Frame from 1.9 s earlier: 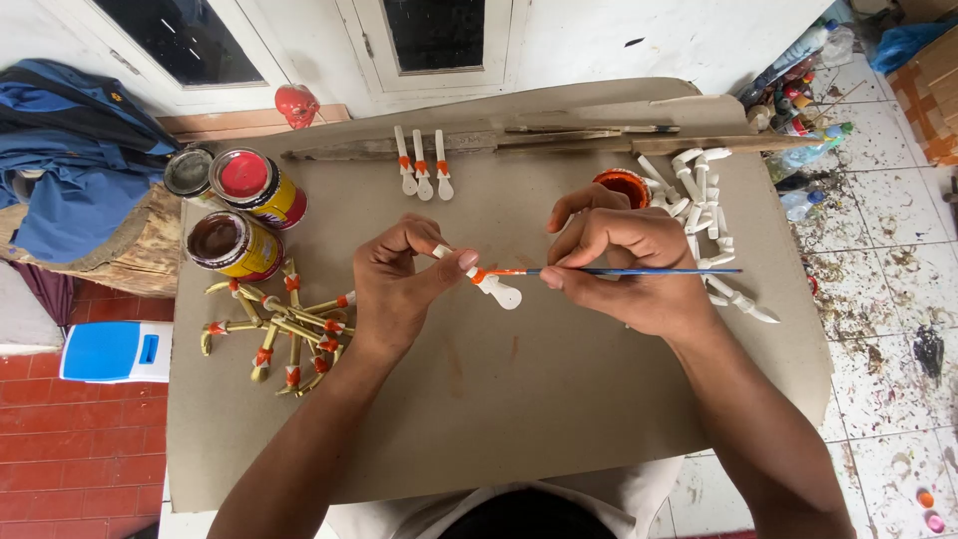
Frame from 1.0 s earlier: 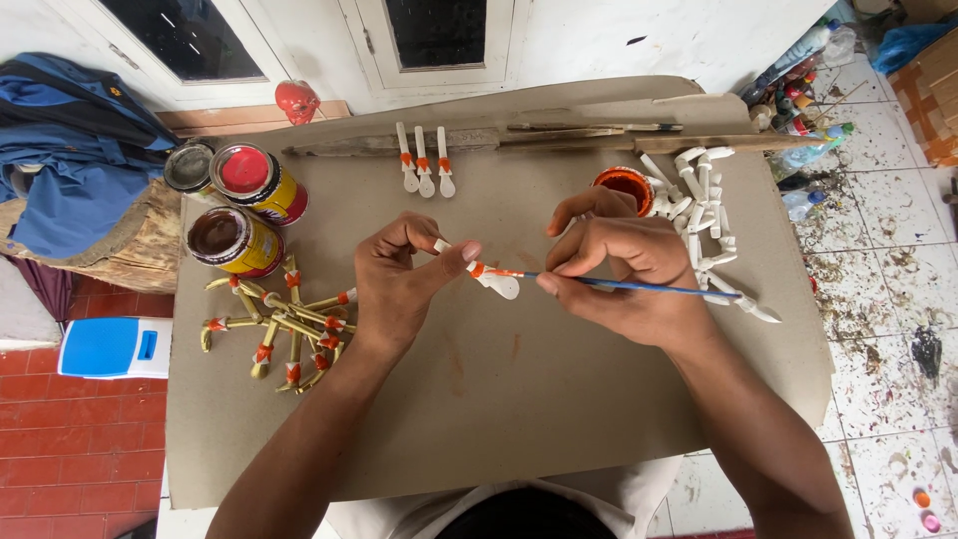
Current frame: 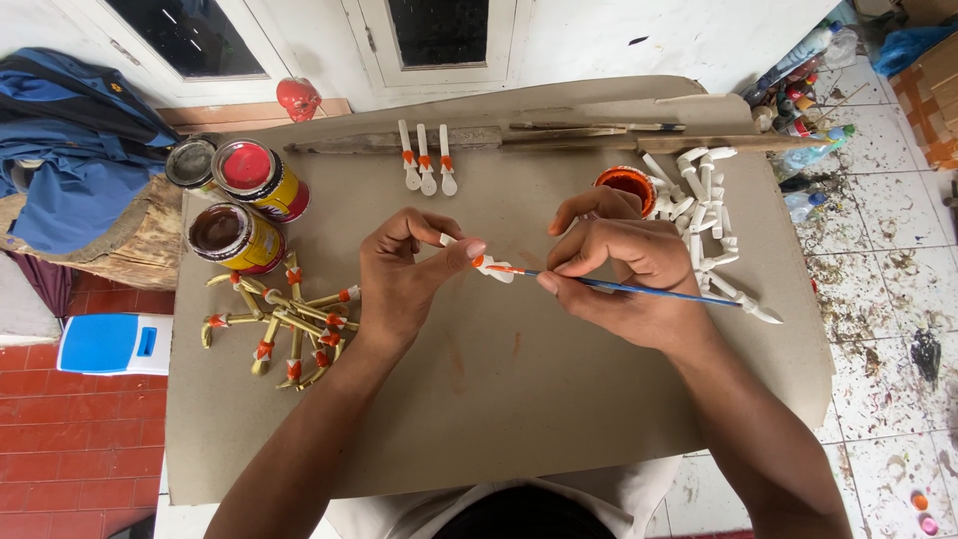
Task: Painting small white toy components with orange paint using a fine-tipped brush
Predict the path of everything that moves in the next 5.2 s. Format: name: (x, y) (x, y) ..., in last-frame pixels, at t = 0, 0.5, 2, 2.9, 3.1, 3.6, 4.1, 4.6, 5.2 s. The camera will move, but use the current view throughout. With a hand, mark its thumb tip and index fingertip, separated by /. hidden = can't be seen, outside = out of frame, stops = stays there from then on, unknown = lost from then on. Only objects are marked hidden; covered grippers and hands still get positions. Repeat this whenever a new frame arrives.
blue fine-tipped paintbrush: (615, 286) (588, 292) (588, 292) (593, 289) (586, 292) (593, 289) (593, 282) (600, 286) (585, 300)
right hand: (545, 277)/(564, 286) (525, 280)/(542, 292) (525, 284)/(543, 293) (528, 277)/(546, 286) (523, 279)/(540, 288) (527, 279)/(545, 288) (528, 274)/(545, 282) (534, 281)/(550, 286) (522, 283)/(538, 296)

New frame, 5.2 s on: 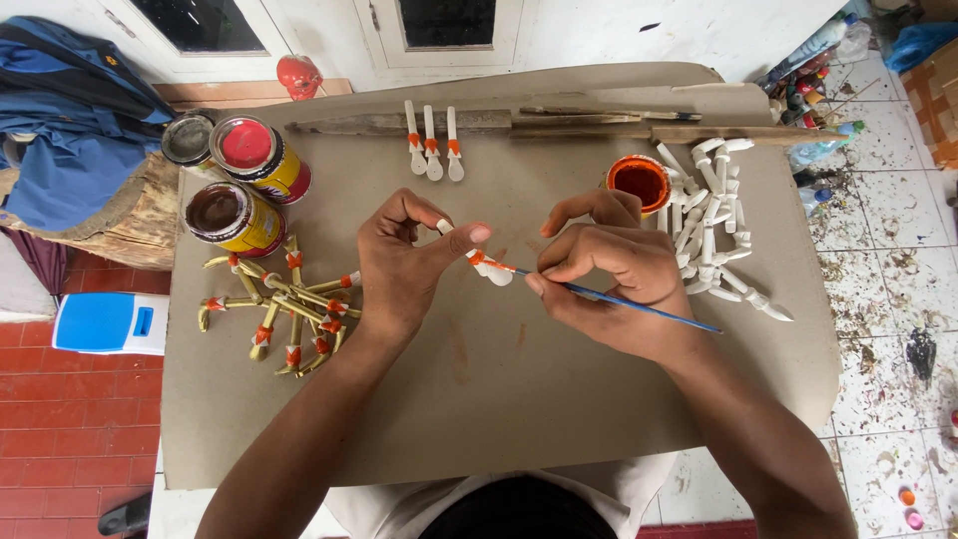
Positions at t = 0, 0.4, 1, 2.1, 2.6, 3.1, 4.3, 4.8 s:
blue fine-tipped paintbrush: (602, 295) (612, 290) (602, 291) (623, 273) (626, 269) (631, 265) (642, 269) (638, 272)
small white toy limb with orange band: (476, 256) (479, 259) (478, 260) (488, 261) (490, 260) (491, 259) (501, 257) (501, 255)
left hand: (489, 229)/(441, 230) (490, 231)/(445, 232) (490, 234)/(446, 232) (495, 238)/(466, 228) (493, 238)/(469, 225) (494, 237)/(473, 224) (497, 243)/(487, 228) (495, 245)/(486, 226)
right hand: (536, 275)/(553, 289) (545, 272)/(563, 284) (539, 272)/(555, 287) (551, 269)/(570, 276) (554, 266)/(574, 270) (561, 258)/(583, 266) stops

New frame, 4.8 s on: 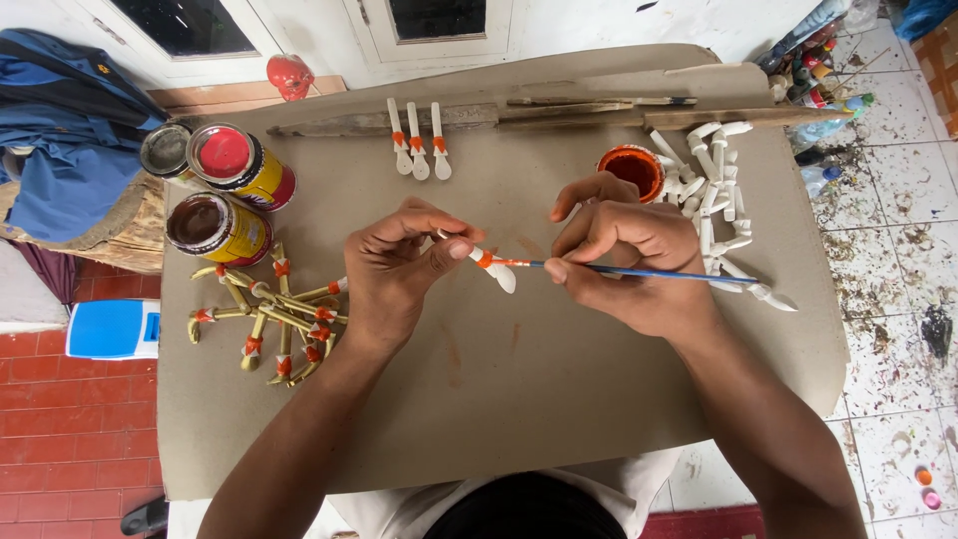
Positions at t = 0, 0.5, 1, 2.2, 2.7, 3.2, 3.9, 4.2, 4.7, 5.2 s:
blue fine-tipped paintbrush: (624, 271) (632, 276) (625, 287) (634, 274) (635, 295) (610, 323) (603, 327) stops
left hand: (476, 247)/(466, 228) (477, 244)/(468, 226) (475, 245)/(465, 228) (474, 248)/(470, 226) (469, 236)/(482, 211) (471, 236)/(490, 215) stops
right hand: (545, 266)/(569, 272) (554, 270)/(577, 273) (550, 278)/(574, 287) (556, 265)/(579, 276) (559, 297)/(571, 288) (523, 304)/(549, 302) (516, 302)/(543, 305) stops

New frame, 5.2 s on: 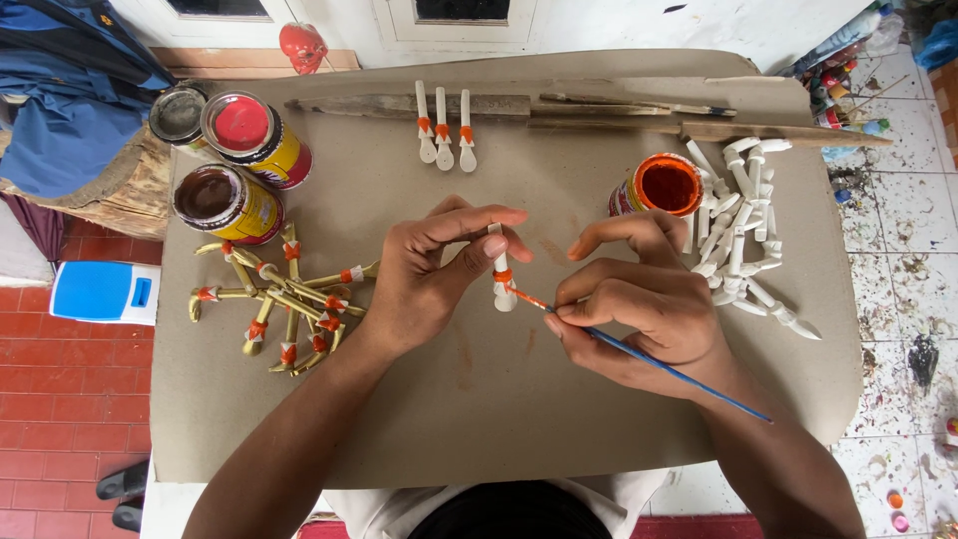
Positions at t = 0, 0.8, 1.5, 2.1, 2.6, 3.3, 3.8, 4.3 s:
blue fine-tipped paintbrush: (639, 353) (645, 353) (645, 351) (661, 345) (647, 332) (649, 326) (642, 314) (651, 313)
right hand: (547, 313)/(578, 324) (551, 310)/(581, 319) (551, 309)/(586, 321) (560, 321)/(583, 321) (556, 320)/(570, 319) (558, 317)/(568, 315) (556, 317)/(566, 309) (566, 306)/(571, 309)

